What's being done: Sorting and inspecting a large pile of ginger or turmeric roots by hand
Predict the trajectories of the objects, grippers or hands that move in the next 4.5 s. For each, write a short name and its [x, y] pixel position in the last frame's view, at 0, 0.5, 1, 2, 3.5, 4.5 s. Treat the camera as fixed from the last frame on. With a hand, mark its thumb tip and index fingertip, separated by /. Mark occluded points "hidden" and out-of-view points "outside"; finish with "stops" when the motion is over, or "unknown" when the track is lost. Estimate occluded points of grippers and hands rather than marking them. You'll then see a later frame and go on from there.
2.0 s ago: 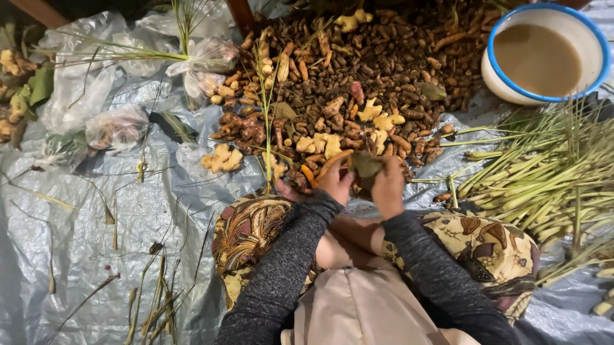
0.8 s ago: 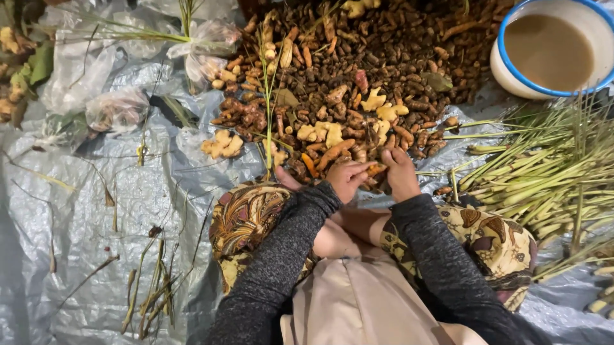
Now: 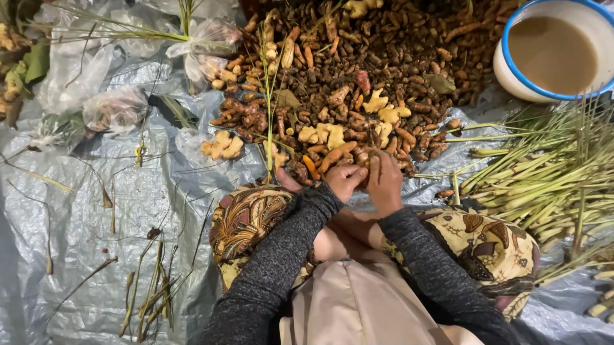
dark green scouring pad: [374, 161] [370, 164] [448, 153] hidden hidden [383, 145]
long curved turmeric root: [336, 155] [336, 155] [343, 147] [346, 147] [338, 140] [342, 151]
left hand: [366, 172]/[367, 174] [365, 169]/[364, 164] [343, 148]/[342, 155] [352, 148]/[360, 145] [337, 141]/[341, 146] [338, 150]/[342, 169]
right hand: [374, 157]/[368, 148] [369, 154]/[370, 153] [439, 161]/[453, 157] [359, 189]/[345, 161] [358, 131]/[361, 133] [400, 127]/[391, 113]

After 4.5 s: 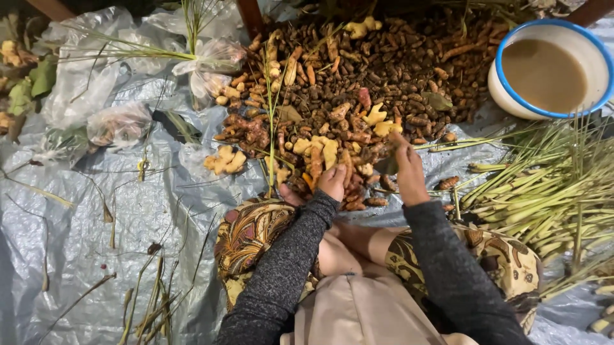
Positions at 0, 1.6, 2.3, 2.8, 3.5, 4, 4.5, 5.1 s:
dark green scouring pad: [387, 161] hidden [374, 172] [364, 177] [427, 164] [414, 169] [402, 174] hidden
long curved turmeric root: [345, 166] [340, 175] [359, 164] [358, 161] [408, 173] hidden hidden [438, 180]
left hand: [341, 164]/[345, 183] [338, 164]/[337, 163] [372, 179]/[367, 168] [353, 166]/[352, 173] [358, 174]/[359, 162] [356, 177]/[358, 174] [350, 172]/[349, 169] [349, 175]/[351, 157]
right hand: [404, 145]/[394, 130] [349, 184]/[351, 159] [381, 168]/[384, 157] [359, 181]/[369, 153] [410, 160]/[412, 161] [431, 171]/[437, 169] [406, 154]/[405, 145] [365, 180]/[370, 157]

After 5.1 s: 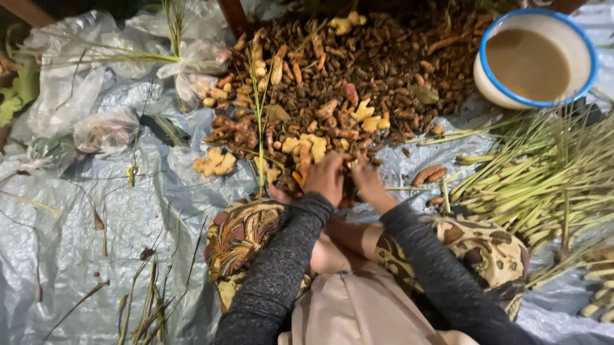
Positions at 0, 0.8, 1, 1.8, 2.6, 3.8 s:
knobby brown turmeric root: hidden [347, 163] [346, 161] [332, 158] [340, 162] [344, 171]
left hand: [338, 172]/[339, 154] [343, 180]/[341, 166] [346, 174]/[340, 173] [325, 154]/[306, 155] [344, 168]/[336, 154] [327, 168]/[337, 155]
right hand: [353, 176]/[357, 153] [354, 171]/[352, 161] [352, 159]/[357, 170] [364, 170]/[359, 153] [359, 184]/[368, 163] [369, 149]/[357, 155]

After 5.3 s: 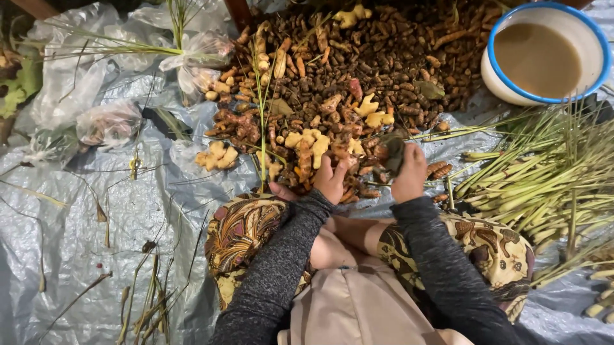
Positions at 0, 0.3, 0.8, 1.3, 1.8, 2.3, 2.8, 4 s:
dark green scouring pad: [392, 154] [348, 175] [364, 171] [393, 164] [422, 157] [450, 150] hidden hidden
knobby brown turmeric root: [341, 153] [343, 157] [346, 164] [374, 191] [438, 150] [437, 159] stops
thick orange turmeric root: [304, 157] [304, 157] [304, 157] [304, 157] [302, 155] [308, 143] hidden hidden
left hand: [341, 162]/[333, 152] [334, 157]/[336, 158] [339, 158]/[341, 169] [369, 188]/[355, 193] [313, 170]/[293, 159] [315, 152]/[306, 154] [340, 179]/[346, 179] [349, 180]/[351, 179]
right hand: [397, 149]/[391, 152] [351, 174]/[353, 173] [379, 158]/[371, 155] [362, 171]/[367, 197] [441, 147]/[454, 150] [470, 137]/[458, 138] [351, 188]/[341, 174] [353, 173]/[354, 165]

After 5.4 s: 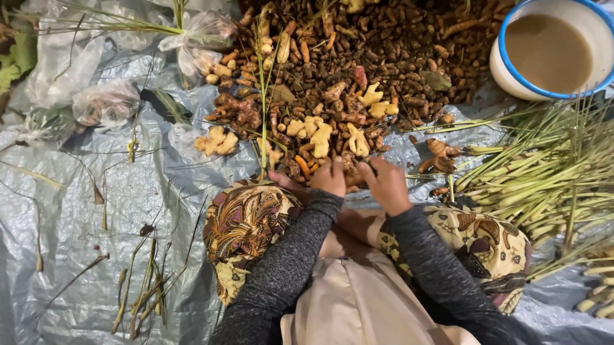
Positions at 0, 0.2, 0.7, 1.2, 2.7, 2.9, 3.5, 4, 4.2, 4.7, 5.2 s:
dark green scouring pad: hidden hidden hidden hidden hidden [387, 182] [373, 162] [379, 180] [386, 166] [372, 165] [363, 181]
thick orange turmeric root: [351, 173] [342, 179] [395, 141] [421, 156] [430, 155] stops
stubby muddy turmeric root: hidden hidden hidden hidden [362, 171] [378, 179] [356, 168] [375, 181] [363, 171] [352, 173] [356, 176]
left hand: [346, 160]/[343, 170] [330, 152]/[325, 157] [344, 155]/[344, 146] [361, 193]/[361, 183] [360, 179]/[356, 169] [374, 187]/[373, 173] [337, 156]/[340, 151] [360, 169]/[362, 174] [343, 162]/[352, 161] [338, 162]/[343, 163] [352, 170]/[355, 168]
right hand: [358, 167]/[365, 168] [347, 180]/[351, 182] [395, 149]/[400, 143] [429, 159]/[430, 151] [363, 152]/[371, 159] [379, 152]/[378, 175] [365, 165]/[367, 156] [373, 155]/[368, 166] [380, 149]/[377, 151] [382, 153]/[364, 162] [366, 160]/[367, 165]

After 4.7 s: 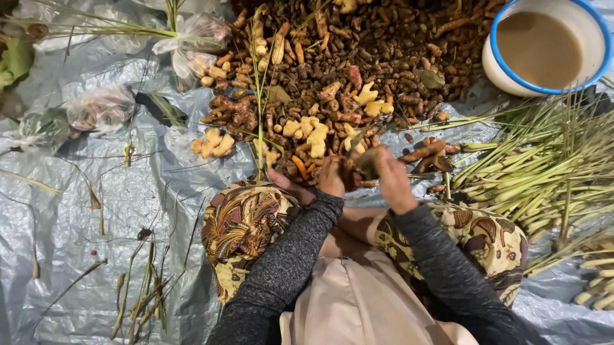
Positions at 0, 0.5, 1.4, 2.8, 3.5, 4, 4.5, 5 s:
dark green scouring pad: [367, 163] [359, 179] [377, 196] [360, 180] [357, 156] [354, 158] [384, 153] [419, 146]
stubby muddy turmeric root: [348, 172] [353, 175] [361, 183] hidden [362, 173] [354, 163] [345, 152] hidden
left hand: [335, 161]/[339, 163] [348, 168]/[351, 166] [362, 180]/[364, 170] [356, 169]/[349, 178] [355, 161]/[351, 171] [361, 164]/[355, 153] [346, 157]/[342, 142] [327, 151]/[320, 133]
right hand: [377, 151]/[359, 160] [362, 158]/[363, 164] [373, 193]/[365, 183] [359, 160]/[358, 164] [376, 151]/[369, 156] [362, 164]/[355, 146] [388, 147]/[385, 144] [413, 153]/[425, 144]

